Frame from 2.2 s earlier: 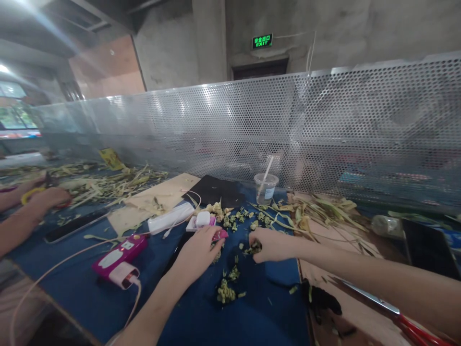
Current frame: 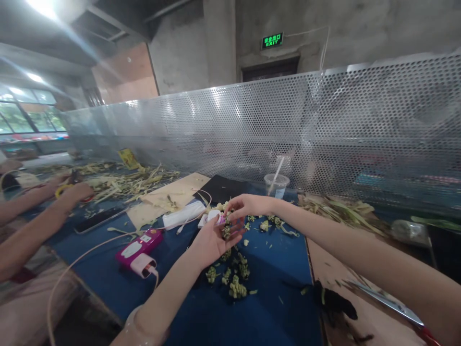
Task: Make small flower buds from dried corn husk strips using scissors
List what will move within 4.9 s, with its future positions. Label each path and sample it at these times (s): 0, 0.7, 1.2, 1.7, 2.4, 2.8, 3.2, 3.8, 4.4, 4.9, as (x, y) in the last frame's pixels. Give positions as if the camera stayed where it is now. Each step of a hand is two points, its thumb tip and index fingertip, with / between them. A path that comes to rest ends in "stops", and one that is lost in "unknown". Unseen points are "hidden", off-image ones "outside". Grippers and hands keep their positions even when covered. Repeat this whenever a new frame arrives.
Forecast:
bunch of green husk scraps: hidden hidden hidden hidden hidden (272, 222) (272, 222) (272, 222) (262, 220) (254, 200)
handful of green husk buds: (227, 231) (221, 226) (223, 225) (226, 250) (226, 250) hidden hidden hidden hidden hidden
handful of green husk buds: hidden hidden hidden (254, 216) (234, 215) (224, 230) (224, 226) (223, 223) (224, 245) (224, 245)
left hand: (221, 214)/(234, 218) (215, 218)/(221, 214) (218, 218)/(221, 215) (225, 226)/(223, 218) (229, 218)/(230, 213) (224, 221)/(228, 219) (221, 218)/(228, 214) (220, 216)/(229, 214) (221, 213)/(226, 210) (225, 217)/(229, 216)
right hand: (230, 220)/(225, 219) (256, 234)/(249, 231) (227, 212)/(227, 210) (259, 224)/(246, 215) (241, 212)/(235, 212) (249, 203)/(245, 204) (262, 215)/(258, 215) (250, 205)/(244, 204) (264, 228)/(258, 221) (253, 199)/(251, 200)

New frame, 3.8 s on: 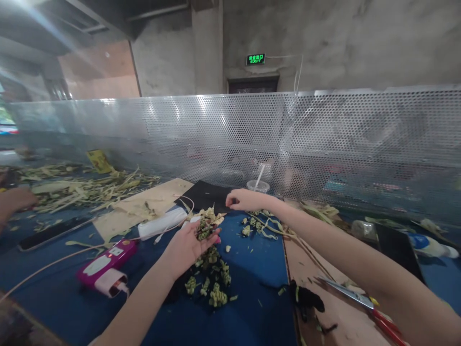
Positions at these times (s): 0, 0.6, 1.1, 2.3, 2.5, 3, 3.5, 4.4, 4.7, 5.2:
bunch of green husk scraps: (254, 225) (244, 225) (237, 206) (253, 207) (251, 208) (273, 185) (326, 187) (302, 257) (289, 260) (278, 258)
handful of green husk buds: (205, 230) (206, 252) stops
right hand: (233, 210)/(227, 210) (246, 234)/(240, 227) (236, 204)/(234, 206) (258, 215)/(250, 209) (257, 214)/(248, 210) (270, 188)/(263, 179) (337, 186)/(322, 163) (297, 254)/(301, 249) (283, 258)/(285, 251) (339, 232)/(325, 227)

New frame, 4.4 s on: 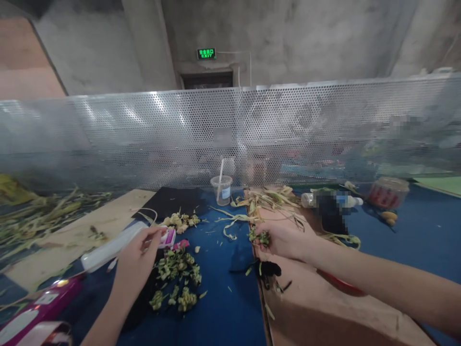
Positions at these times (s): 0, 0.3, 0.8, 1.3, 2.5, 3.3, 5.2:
bunch of green husk scraps: (259, 237) (250, 243) (240, 243) stops
left hand: (163, 234)/(165, 233) (165, 234)/(166, 233) (165, 237)/(168, 235) (223, 255)/(227, 254) outside/(288, 321) outside/(304, 274) (351, 299)/(353, 290)
right hand: (255, 236)/(257, 231) (244, 243)/(246, 236) (276, 209)/(267, 207) (272, 277)/(267, 265) (310, 314)/(285, 304) (347, 338)/(315, 278) (437, 306)/(408, 294)

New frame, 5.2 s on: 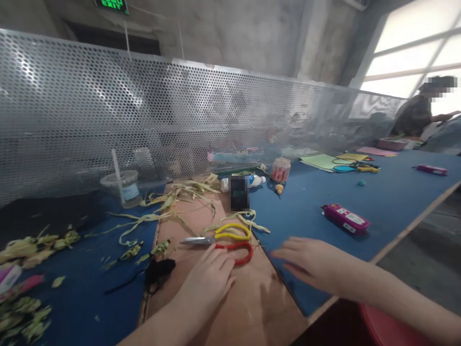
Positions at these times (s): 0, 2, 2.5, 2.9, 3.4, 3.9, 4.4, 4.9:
red and yellow handled scissors: (225, 242) (217, 262) (219, 253) (221, 246) (223, 236) (219, 233) (195, 234) (202, 230)
pale green corn husk: hidden hidden (239, 171) (236, 166) (181, 184) (158, 221) (184, 233) (186, 235)
left hand: (232, 274)/(236, 264) (194, 169)/(193, 172) (231, 171)/(229, 169) (227, 166)/(227, 164) (165, 183)/(162, 181) (151, 247)/(146, 247) (171, 258)/(161, 267) (179, 269)/(176, 249)
right hand: (278, 256)/(267, 253) (225, 265)/(222, 259) unknown

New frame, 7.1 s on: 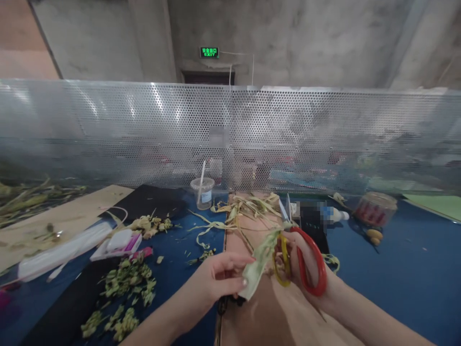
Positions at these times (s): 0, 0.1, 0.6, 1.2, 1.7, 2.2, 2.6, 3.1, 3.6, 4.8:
red and yellow handled scissors: (297, 250) (296, 245) (328, 225) (264, 282) (258, 285) (262, 284) (261, 284) (262, 286) (263, 289) (261, 289)
pale green corn husk: (262, 258) (260, 254) (235, 224) (206, 214) (202, 225) (204, 225) (207, 224) (210, 223) (209, 227) (222, 236)
left hand: (249, 282)/(253, 263) (244, 282)/(251, 261) (231, 255)/(232, 237) (211, 239)/(208, 228) (219, 243)/(217, 245) (220, 246)/(214, 248) (222, 250)/(216, 251) (224, 250)/(220, 251) (221, 247)/(214, 245) (234, 262)/(225, 257)
right hand: (284, 236)/(282, 248) (285, 232)/(283, 244) (313, 209)/(313, 218) (259, 291)/(265, 290) (251, 295)/(257, 289) (258, 296)/(266, 299) (259, 300)/(263, 296) (261, 296)/(267, 301) (260, 297)/(272, 307) (254, 295)/(265, 302)

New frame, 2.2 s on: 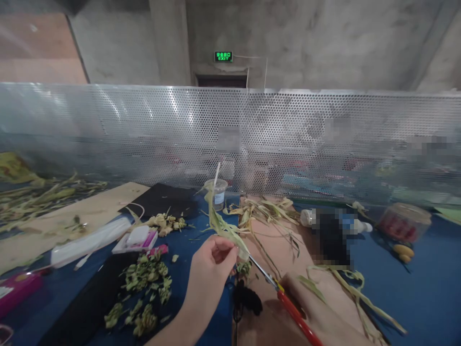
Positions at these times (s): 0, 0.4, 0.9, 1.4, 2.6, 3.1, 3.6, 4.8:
red and yellow handled scissors: (282, 293) (282, 293) (283, 295) (285, 298) (282, 299) (304, 276) (304, 285) (321, 293)
pale green corn husk: (223, 227) (227, 225) (229, 225) (227, 229) (241, 239) (226, 220) (258, 252) (390, 223)
left hand: (239, 249)/(233, 251) (242, 253)/(235, 254) (243, 254)/(239, 254) (240, 250)/(232, 247) (254, 267)/(243, 260) (226, 239)/(217, 228) (258, 269)/(248, 254) (220, 226)/(216, 230)
right hand: (278, 305)/(287, 309) (279, 310)/(283, 306) (282, 306)/(287, 312) (281, 307)/(294, 319) (275, 304)/(285, 312) (298, 276)/(303, 271) (296, 274)/(295, 269) (403, 229)/(412, 248)

